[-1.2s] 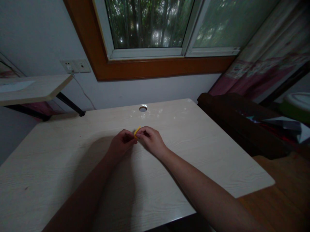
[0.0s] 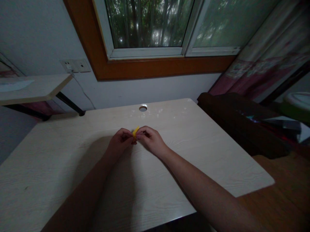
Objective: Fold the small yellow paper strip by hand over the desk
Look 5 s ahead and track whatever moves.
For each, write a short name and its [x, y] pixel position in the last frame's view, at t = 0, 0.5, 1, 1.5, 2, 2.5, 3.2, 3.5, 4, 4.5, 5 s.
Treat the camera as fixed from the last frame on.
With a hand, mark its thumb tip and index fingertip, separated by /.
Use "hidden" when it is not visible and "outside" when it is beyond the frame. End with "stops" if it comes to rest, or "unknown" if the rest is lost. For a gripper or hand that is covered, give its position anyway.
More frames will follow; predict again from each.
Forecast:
left hand: [135, 138]/[132, 136] [136, 139]/[133, 138] [137, 139]/[134, 137] [137, 139]/[133, 138] [135, 138]/[133, 136] [137, 140]/[134, 137] [137, 140]/[133, 137] [137, 140]/[133, 136] [137, 140]/[135, 132] [137, 139]/[134, 131] [137, 139]/[133, 130]

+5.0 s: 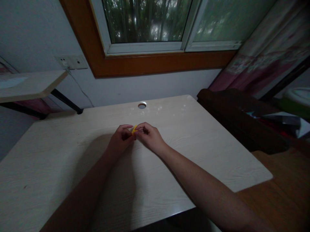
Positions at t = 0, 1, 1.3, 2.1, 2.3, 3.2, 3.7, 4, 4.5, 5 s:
left hand: [136, 137]/[132, 127] [136, 136]/[132, 127] [136, 136]/[132, 127] [135, 135]/[131, 128] [132, 132]/[128, 128] [129, 130]/[129, 130] [129, 131]/[129, 131] [131, 132]/[130, 131] [131, 132]/[130, 131] [134, 133]/[131, 133]
right hand: [136, 133]/[135, 130] [137, 132]/[140, 128] [137, 132]/[140, 128] [138, 130]/[141, 118] [137, 131]/[136, 124] [135, 134]/[133, 129] stops

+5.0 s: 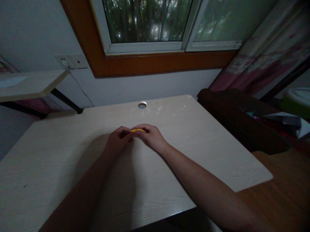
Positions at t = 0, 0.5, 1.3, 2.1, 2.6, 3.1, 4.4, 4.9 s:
right hand: [136, 132]/[134, 129] [136, 132]/[134, 129] [136, 132]/[136, 123] [137, 132]/[138, 122] [137, 133]/[137, 123] [138, 130]/[141, 120] [136, 133]/[138, 122] [136, 132]/[137, 122]

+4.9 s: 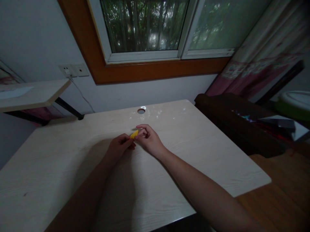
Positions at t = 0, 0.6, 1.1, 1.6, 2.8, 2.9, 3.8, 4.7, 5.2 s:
left hand: [134, 139]/[133, 143] [134, 139]/[133, 143] [133, 138]/[132, 143] [134, 139]/[132, 143] [130, 136]/[131, 138] stops
right hand: [135, 138]/[137, 128] [137, 136]/[138, 128] [137, 135]/[139, 126] [135, 139]/[136, 127] [135, 137]/[135, 134] [134, 138]/[134, 135] [135, 136]/[132, 139] stops

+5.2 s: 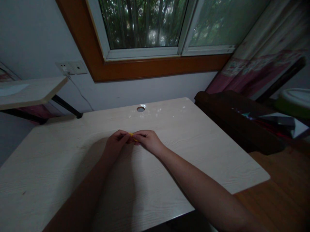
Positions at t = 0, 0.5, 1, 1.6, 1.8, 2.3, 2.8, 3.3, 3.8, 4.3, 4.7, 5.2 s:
small yellow paper strip: [132, 136] [132, 135] [132, 134] [133, 134] [134, 134] [134, 132] [134, 133] [132, 132] [136, 130] [131, 132] [132, 137] [131, 137]
left hand: [130, 134]/[130, 136] [129, 135]/[130, 137] [128, 134]/[128, 137] [129, 135]/[129, 138] [128, 135]/[129, 137] [127, 134]/[128, 137] [131, 136]/[131, 139] [132, 137]/[132, 141] [131, 136]/[134, 140] [128, 134]/[127, 129] [131, 136]/[130, 136] [129, 135]/[129, 135]
right hand: [133, 136]/[130, 138] [133, 137]/[131, 138] [133, 136]/[132, 138] [133, 137]/[133, 138] [134, 137]/[133, 138] [135, 134]/[135, 135] [135, 135]/[136, 137] [136, 133]/[134, 135] [136, 132]/[137, 135] [135, 133]/[134, 132] [134, 136]/[133, 135] [133, 138]/[132, 136]

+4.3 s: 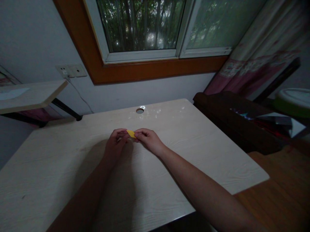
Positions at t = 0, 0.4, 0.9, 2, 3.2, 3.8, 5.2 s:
left hand: [128, 136]/[127, 131] [131, 138]/[130, 138] [129, 137]/[129, 137] [130, 141]/[130, 138] [130, 140]/[130, 137] [130, 140]/[130, 137] [133, 140]/[131, 138]

